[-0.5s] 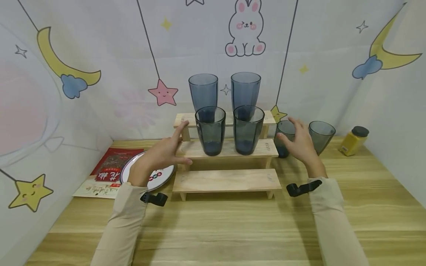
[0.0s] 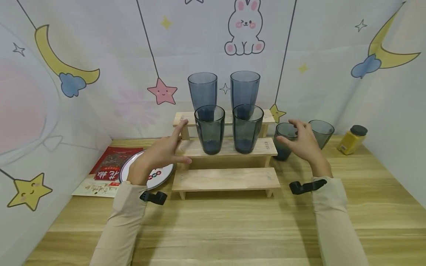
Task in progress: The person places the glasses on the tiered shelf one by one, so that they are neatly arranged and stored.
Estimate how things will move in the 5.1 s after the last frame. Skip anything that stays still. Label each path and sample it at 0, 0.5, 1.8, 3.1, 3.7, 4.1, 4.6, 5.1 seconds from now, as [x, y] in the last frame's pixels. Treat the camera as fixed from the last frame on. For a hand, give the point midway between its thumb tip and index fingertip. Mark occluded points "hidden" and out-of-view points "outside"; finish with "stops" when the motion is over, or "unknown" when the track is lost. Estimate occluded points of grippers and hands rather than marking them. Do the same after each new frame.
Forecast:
short smoky gray glass: [285, 142] [287, 146] [291, 157] [246, 170] [218, 167] [212, 165] stops
right hand: [278, 128] [279, 132] [280, 146] [239, 166] [213, 159] [206, 157] [208, 156] [225, 154]

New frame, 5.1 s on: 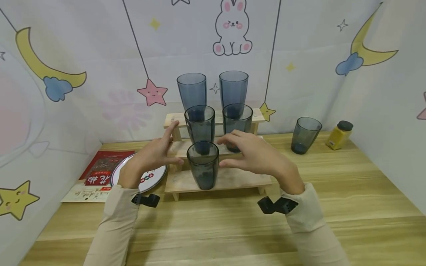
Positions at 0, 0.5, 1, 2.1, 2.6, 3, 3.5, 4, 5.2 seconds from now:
short smoky gray glass: [306, 135] [306, 135] [306, 135] [304, 136] [300, 137] [296, 141] [291, 147] [288, 154] [262, 162]
right hand: [216, 154] [252, 137] [279, 125] [295, 128] [294, 133] [288, 137] [283, 142] [280, 147] [255, 153]

